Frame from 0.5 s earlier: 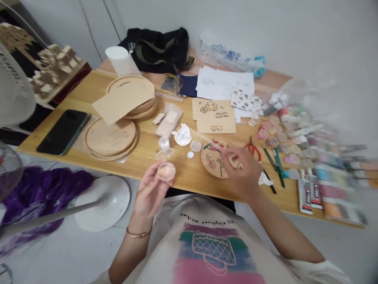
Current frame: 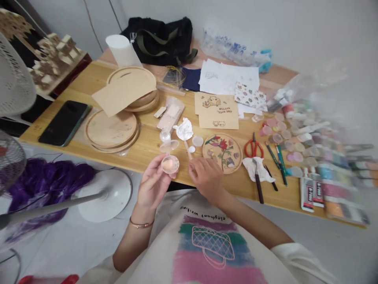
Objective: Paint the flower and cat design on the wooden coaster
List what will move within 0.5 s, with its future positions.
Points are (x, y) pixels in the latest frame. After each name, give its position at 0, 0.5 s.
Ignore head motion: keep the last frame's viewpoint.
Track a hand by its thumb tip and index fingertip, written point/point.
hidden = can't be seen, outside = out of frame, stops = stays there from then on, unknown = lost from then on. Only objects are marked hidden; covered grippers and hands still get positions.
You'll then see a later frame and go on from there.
right hand: (191, 164)/(190, 166) (232, 158)/(232, 162)

